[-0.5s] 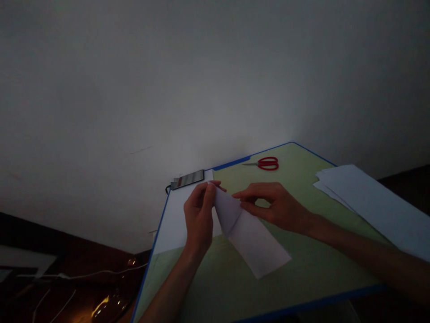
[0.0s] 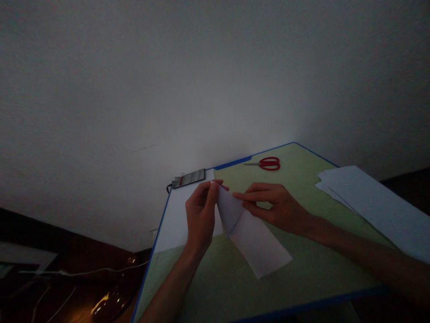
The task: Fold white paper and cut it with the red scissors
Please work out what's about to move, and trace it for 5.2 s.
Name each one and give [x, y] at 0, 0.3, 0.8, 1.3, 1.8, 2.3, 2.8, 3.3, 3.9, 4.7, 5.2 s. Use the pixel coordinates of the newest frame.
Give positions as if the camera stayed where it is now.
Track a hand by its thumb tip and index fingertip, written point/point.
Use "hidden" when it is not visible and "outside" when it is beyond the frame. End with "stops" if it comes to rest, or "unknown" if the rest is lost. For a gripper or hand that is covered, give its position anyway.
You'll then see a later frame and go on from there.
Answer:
folded white paper: [250, 236] [249, 237] [252, 236] [252, 237] [252, 228] [252, 220] [253, 209] [253, 203] [253, 199] stops
left hand: [217, 184]/[222, 184] [219, 184]/[220, 183] [214, 182]/[219, 185] [211, 184]/[216, 189] [220, 184]/[222, 188] [230, 189]/[228, 197] [238, 198]/[236, 200] [235, 201]/[236, 199] [235, 197]/[236, 198] [227, 192]/[231, 205] [231, 195]/[230, 204]
right hand: [244, 205]/[229, 197] [244, 205]/[229, 198] [244, 207]/[229, 199] [242, 207]/[227, 200] [244, 201]/[232, 194] [247, 195]/[236, 187] [252, 183]/[246, 174] [255, 179]/[249, 171] [256, 177]/[252, 167] stops

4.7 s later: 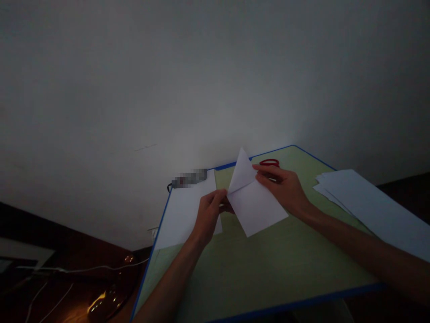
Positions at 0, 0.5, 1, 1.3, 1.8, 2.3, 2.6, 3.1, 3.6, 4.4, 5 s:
folded white paper: [253, 197] [253, 198] [247, 216] [247, 217] [246, 224] [246, 231] [246, 232] [246, 237] [243, 266] [243, 259] [245, 249]
left hand: [228, 190]/[231, 202] [231, 193]/[230, 202] [227, 187]/[224, 206] [227, 188]/[222, 207] [220, 184]/[221, 200] [217, 185]/[220, 200] [218, 186]/[220, 202] [217, 184]/[218, 197] [247, 202]/[247, 210] [246, 210]/[246, 217] [243, 200]/[240, 206]
right hand: [255, 176]/[253, 167] [255, 176]/[252, 168] [246, 190]/[239, 181] [246, 190]/[239, 181] [242, 198]/[234, 193] [241, 203]/[232, 198] [238, 203]/[232, 197] [237, 208]/[230, 202] [242, 198]/[242, 202] [252, 206]/[253, 208] [241, 196]/[239, 193]

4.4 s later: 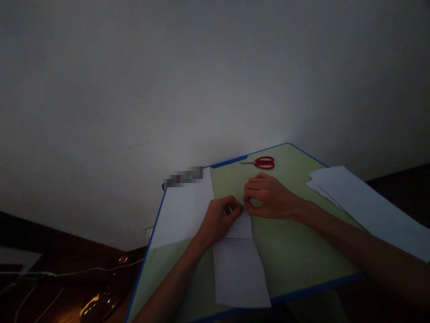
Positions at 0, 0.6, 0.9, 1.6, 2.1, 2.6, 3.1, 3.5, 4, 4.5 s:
folded white paper: [239, 256] [241, 246] [243, 236] [241, 235] [241, 224] [242, 209] [246, 229] [244, 232] [250, 235] [234, 233]
left hand: [242, 207]/[241, 215] [238, 197]/[235, 203] [228, 191]/[225, 197] [221, 189]/[220, 196] [222, 189]/[220, 203] [224, 190]/[224, 202] [239, 201]/[240, 207] [239, 203]/[240, 206] [240, 206]/[245, 211] [230, 204]/[232, 208]
right hand: [247, 203]/[249, 205] [237, 194]/[235, 190] [236, 209]/[230, 190] [233, 205]/[233, 203] [236, 197]/[237, 196] [241, 187]/[245, 185] [241, 197]/[237, 196] [244, 201]/[243, 202] [244, 204]/[244, 204] [262, 197]/[259, 199]

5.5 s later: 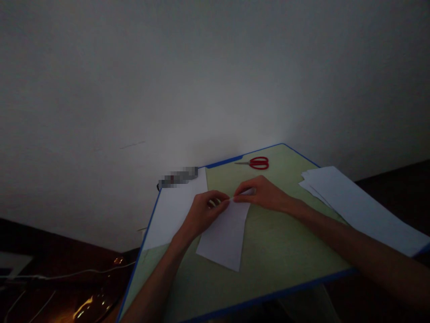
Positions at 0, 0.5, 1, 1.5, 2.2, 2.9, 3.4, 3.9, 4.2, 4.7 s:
folded white paper: [226, 231] [220, 236] [226, 231] [234, 211] [227, 232] [224, 223] [228, 219] [227, 216] [231, 214] [234, 211]
left hand: [228, 201]/[229, 201] [227, 204]/[229, 205] [219, 206]/[221, 208] [207, 201]/[210, 202] [223, 205]/[224, 209] [218, 200]/[217, 203] [226, 211]/[224, 188] [222, 198]/[222, 188] [223, 198]/[223, 188] [225, 201]/[224, 189]
right hand: [235, 199]/[234, 200] [231, 204]/[230, 204] [235, 196]/[235, 197] [248, 180]/[249, 181] [250, 194]/[248, 196] [244, 183]/[241, 181] [243, 174]/[242, 171] [246, 175]/[241, 163] [240, 209]/[236, 164] [243, 197]/[232, 177]

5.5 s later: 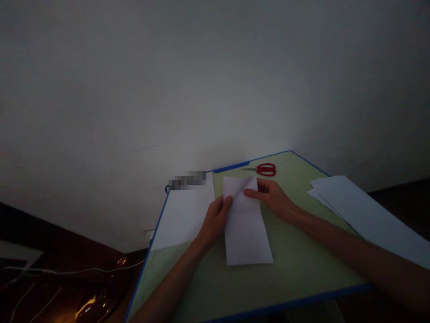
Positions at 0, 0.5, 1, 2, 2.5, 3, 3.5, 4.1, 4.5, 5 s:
folded white paper: [245, 223] [253, 231] [254, 224] [253, 223] [253, 215] [253, 215] [252, 215] [247, 218] stops
left hand: [234, 197]/[236, 208] [239, 199]/[239, 212] [225, 191]/[239, 197] [238, 202]/[239, 198] [240, 208]/[239, 202] [240, 207]/[237, 202] [239, 204]/[237, 203] [233, 203]/[230, 204] stops
right hand: [243, 192]/[243, 187] [243, 194]/[240, 193] [241, 199]/[232, 184] [241, 198]/[234, 187] [246, 192]/[240, 178] [245, 193]/[239, 179] [245, 194]/[238, 180] [247, 198]/[243, 193] [251, 203]/[243, 192] [255, 202]/[245, 188]

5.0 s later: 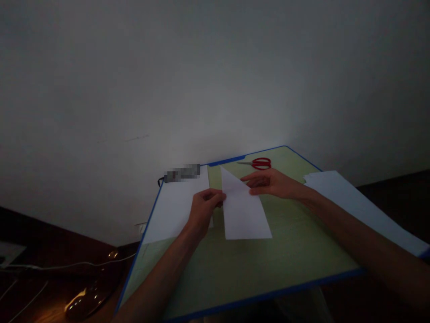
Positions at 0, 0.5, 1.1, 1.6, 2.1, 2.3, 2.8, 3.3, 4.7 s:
folded white paper: [242, 210] [242, 209] [254, 224] [255, 228] [255, 230] [256, 231] [253, 218] [249, 215] [246, 214]
left hand: [226, 196]/[225, 196] [227, 196]/[224, 196] [239, 205]/[237, 205] [241, 209]/[239, 209] [242, 209]/[240, 208] [243, 210]/[241, 210] [237, 202]/[234, 202] [236, 201]/[234, 201] [233, 199]/[231, 201]
right hand: [251, 194]/[241, 181] [255, 195]/[241, 180] [238, 187]/[239, 187] [240, 177]/[243, 180] [245, 171]/[247, 179] [249, 164]/[248, 173] [240, 183]/[244, 188] [239, 181]/[251, 193] [240, 180]/[254, 194]

